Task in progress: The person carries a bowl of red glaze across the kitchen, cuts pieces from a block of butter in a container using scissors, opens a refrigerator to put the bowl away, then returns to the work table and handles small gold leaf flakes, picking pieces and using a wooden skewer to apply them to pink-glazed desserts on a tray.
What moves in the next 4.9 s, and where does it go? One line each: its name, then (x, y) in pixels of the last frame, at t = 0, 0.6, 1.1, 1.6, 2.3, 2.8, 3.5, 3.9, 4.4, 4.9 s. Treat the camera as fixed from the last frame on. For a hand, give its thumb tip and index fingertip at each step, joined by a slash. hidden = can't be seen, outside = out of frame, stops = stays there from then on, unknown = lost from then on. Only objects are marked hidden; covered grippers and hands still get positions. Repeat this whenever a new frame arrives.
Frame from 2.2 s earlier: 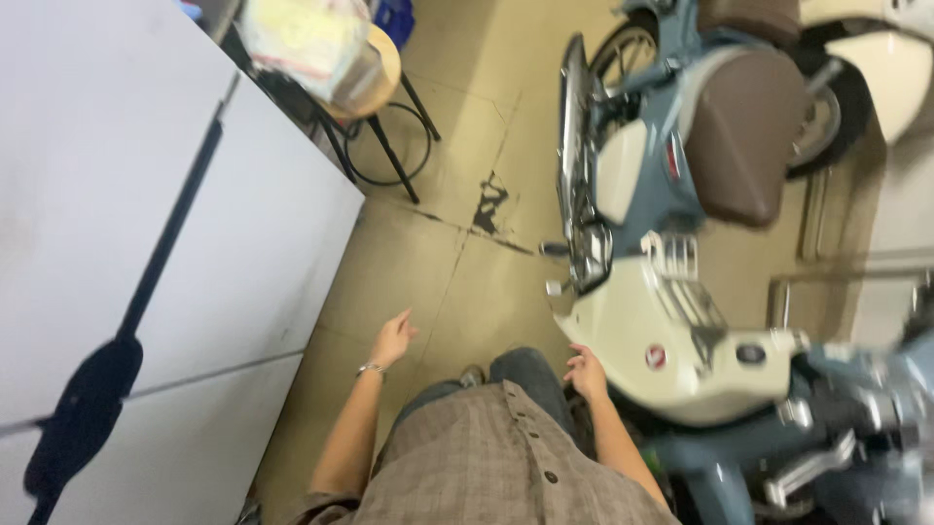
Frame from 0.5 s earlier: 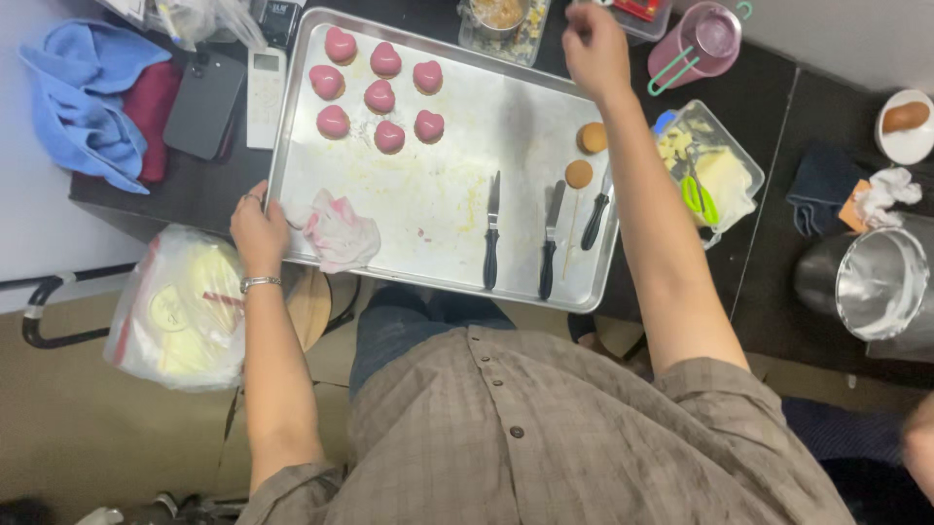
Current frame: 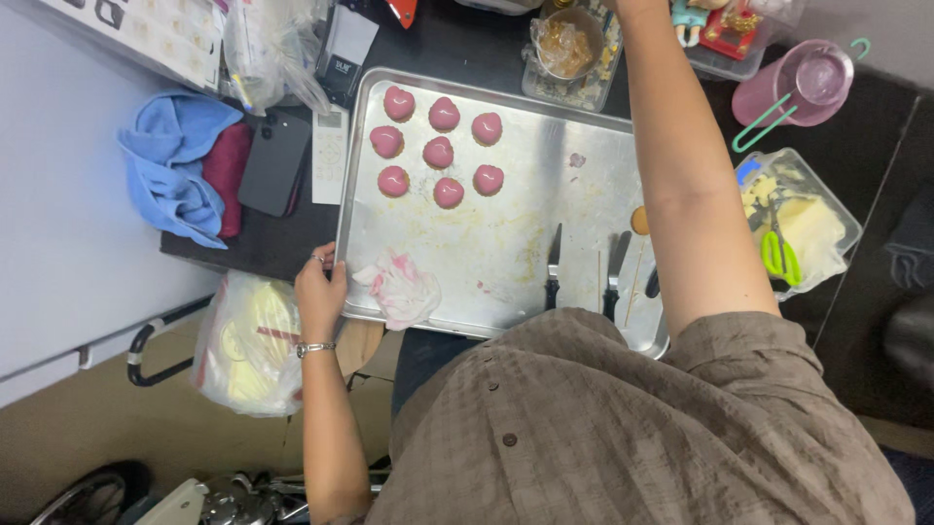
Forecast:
small clear jar of gold leaf: hidden (617, 87) (461, 244) (454, 282) (445, 290) (416, 262) (437, 271) (422, 262) (305, 225) (305, 221)
white jar cap: hidden (669, 91) (529, 217) (507, 261) (502, 274) (513, 255) stops
piece of gold leaf: hidden hidden hidden hidden hidden hidden hidden (465, 260) (487, 249) (456, 274)
left hand: (341, 258)/(333, 240) (305, 247)/(277, 227) (465, 265)/(438, 229) (467, 306)/(459, 279) (452, 313)/(448, 278) (415, 282)/(399, 246) (418, 287)/(418, 255) (410, 279)/(400, 248) (325, 230)/(289, 218) (413, 284)/(411, 267)

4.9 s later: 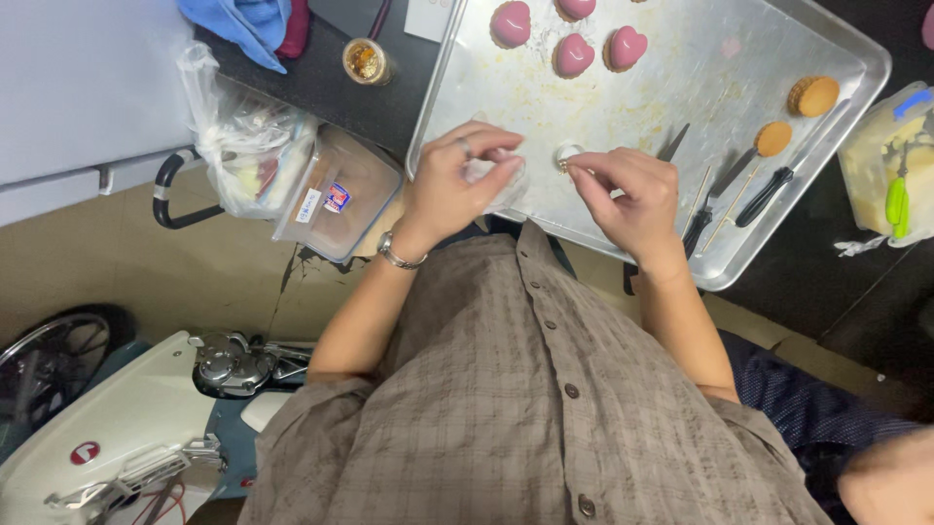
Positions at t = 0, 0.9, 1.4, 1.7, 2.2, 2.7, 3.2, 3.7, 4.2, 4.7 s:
piece of gold leaf: (563, 165) (594, 153) (598, 155) (577, 143) (538, 153) (541, 158) (637, 179) (655, 166) (653, 140) (686, 182)
left hand: (509, 168)/(512, 146) (576, 159)/(580, 148) (583, 164)/(584, 151) (561, 151)/(566, 143) (526, 159)/(527, 152) (530, 165)/(531, 158) (625, 177)/(633, 173) (645, 162)/(653, 161) (643, 136)/(650, 138) (677, 178)/(680, 179)
right hand: (577, 168)/(577, 164) (603, 173)/(601, 165) (604, 165)/(604, 162) (619, 165)/(617, 164) (667, 53)/(672, 49) (658, 87)/(662, 87) (661, 143)/(667, 140) (684, 135)/(701, 132) (701, 137)/(712, 133) (711, 150)/(730, 154)

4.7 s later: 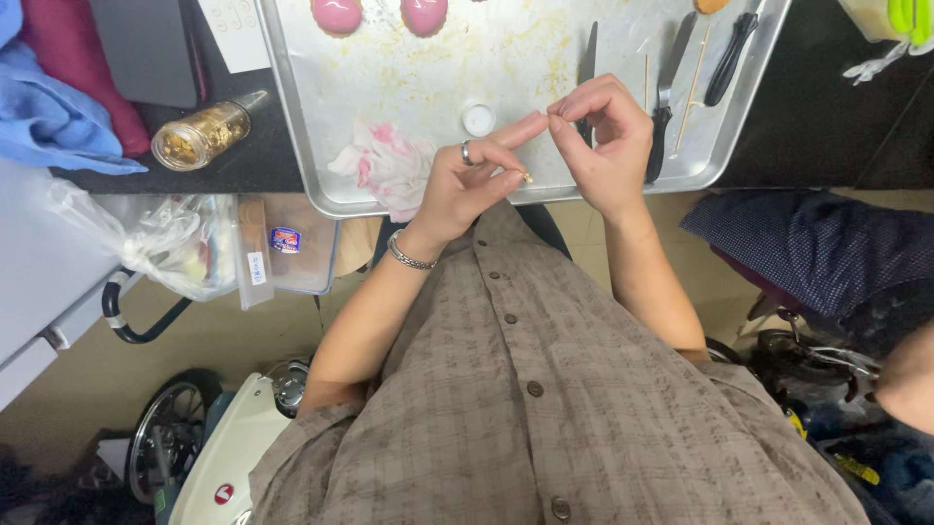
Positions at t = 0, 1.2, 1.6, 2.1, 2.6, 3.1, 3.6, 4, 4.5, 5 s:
piece of gold leaf: (527, 178) (538, 166) (545, 162) (531, 153) (458, 201) (397, 398) outside outside outside outside
wooden skewer: (647, 90) (647, 90) (647, 90) (647, 90) (662, 46) (584, 4) (201, 359) (66, 450) (16, 520) outside
left hand: (516, 177)/(519, 177) (526, 157)/(527, 163) (536, 152)/(539, 159) (521, 146)/(523, 152) (447, 198)/(451, 195) (388, 397)/(392, 393) outside outside outside outside
right hand: (552, 120)/(569, 121) (587, 110)/(606, 109) (595, 106)/(615, 105) (674, 61)/(670, 60) (659, 63)/(668, 65) (553, 123)/(539, 108) (173, 515)/(152, 515) outside outside outside

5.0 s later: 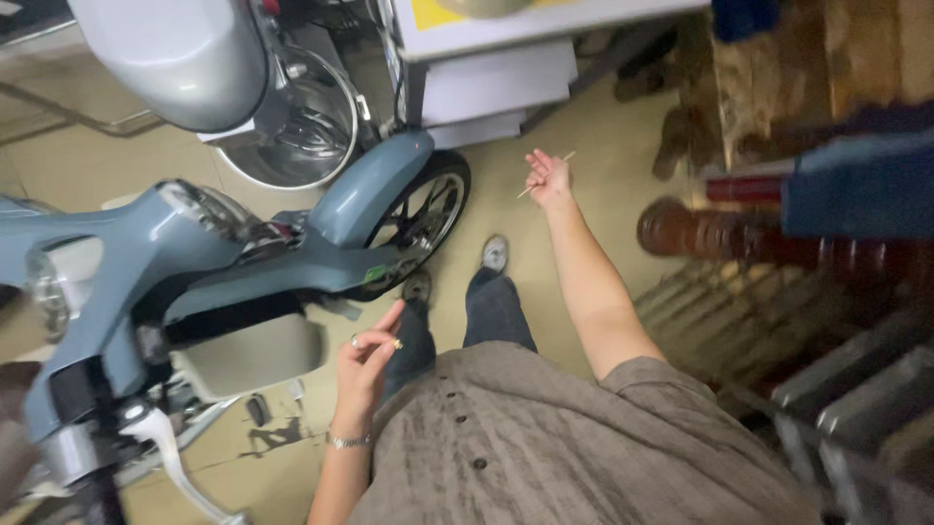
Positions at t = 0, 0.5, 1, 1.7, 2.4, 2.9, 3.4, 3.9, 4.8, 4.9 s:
piece of gold leaf: (398, 344) (471, 300) (500, 282) (484, 334) (525, 348) (530, 344) (529, 336) (514, 338) (526, 336) (527, 334)
wooden skewer: (546, 175) hidden hidden (576, 80) (509, 31) hidden hidden hidden (565, 55) (580, 69)
black and white appliance door: (496, 76) (496, 76) (499, 76) (497, 61) (488, 99) stops
left hand: (391, 346)/(394, 344) (466, 306)/(467, 301) (499, 289)/(497, 284) (482, 340)/(483, 337) (524, 354)/(521, 351) (529, 348)/(530, 346) (527, 339)/(524, 337) (512, 341)/(511, 339) (524, 339)/(523, 336) (524, 337)/(524, 335)
right hand: (551, 131)/(522, 127) (554, 13)/(538, 6) (553, 9)/(539, 8) (566, 33)/(560, 39) outside outside outside outside (530, 37)/(532, 41) (547, 48)/(551, 54)

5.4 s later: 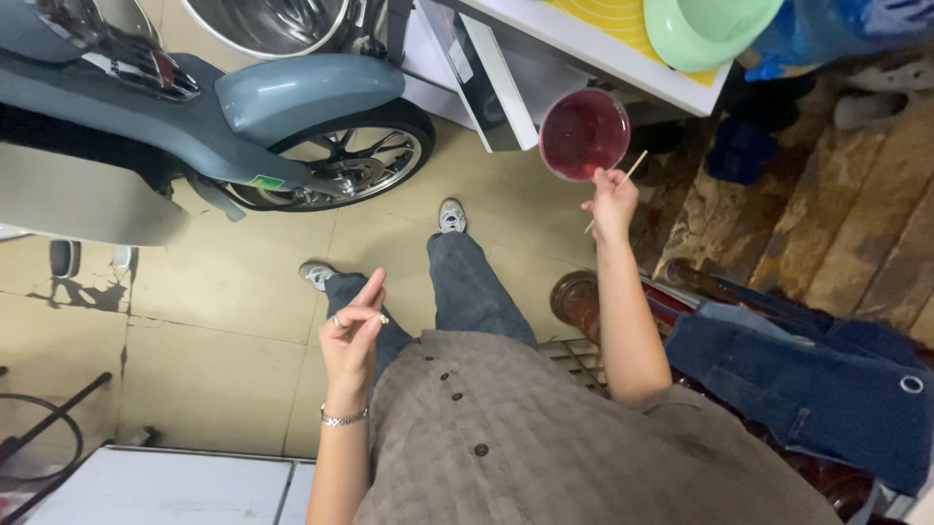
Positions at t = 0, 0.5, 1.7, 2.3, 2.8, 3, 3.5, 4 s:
piece of gold leaf: (384, 319) (345, 333) outside outside outside outside outside outside
wooden skewer: (616, 191) (553, 190) outside outside outside outside outside outside
plastic bowl of red glaze: (584, 134) (473, 153) outside outside outside outside outside outside
left hand: (378, 318)/(379, 317) (339, 335)/(340, 332) outside outside outside outside outside outside
right hand: (600, 159)/(598, 170) (517, 179)/(519, 189) outside outside outside outside outside outside

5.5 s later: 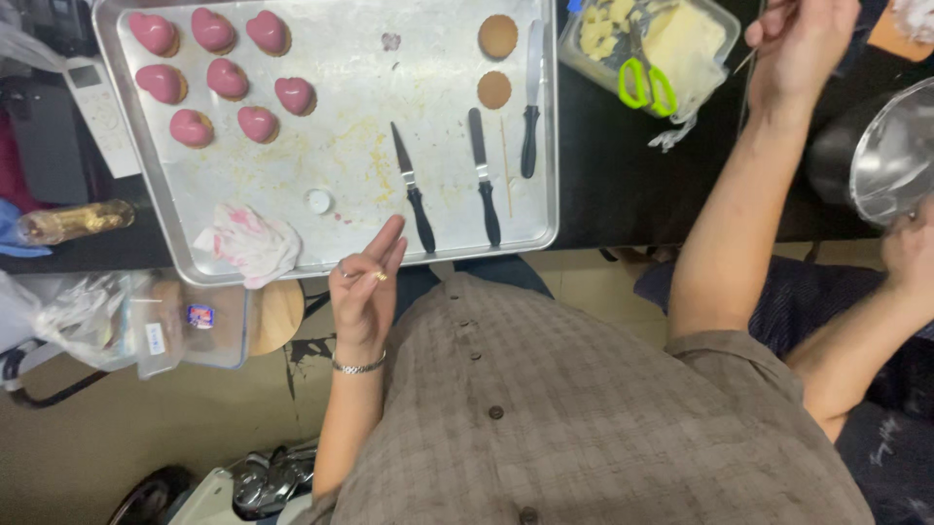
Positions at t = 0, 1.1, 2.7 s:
piece of gold leaf: (381, 276) (322, 375) (300, 308)
wooden skewer: hidden (503, 272) (382, 86)
left hand: (372, 275)/(380, 274) (307, 365)/(319, 365) (292, 307)/(299, 306)

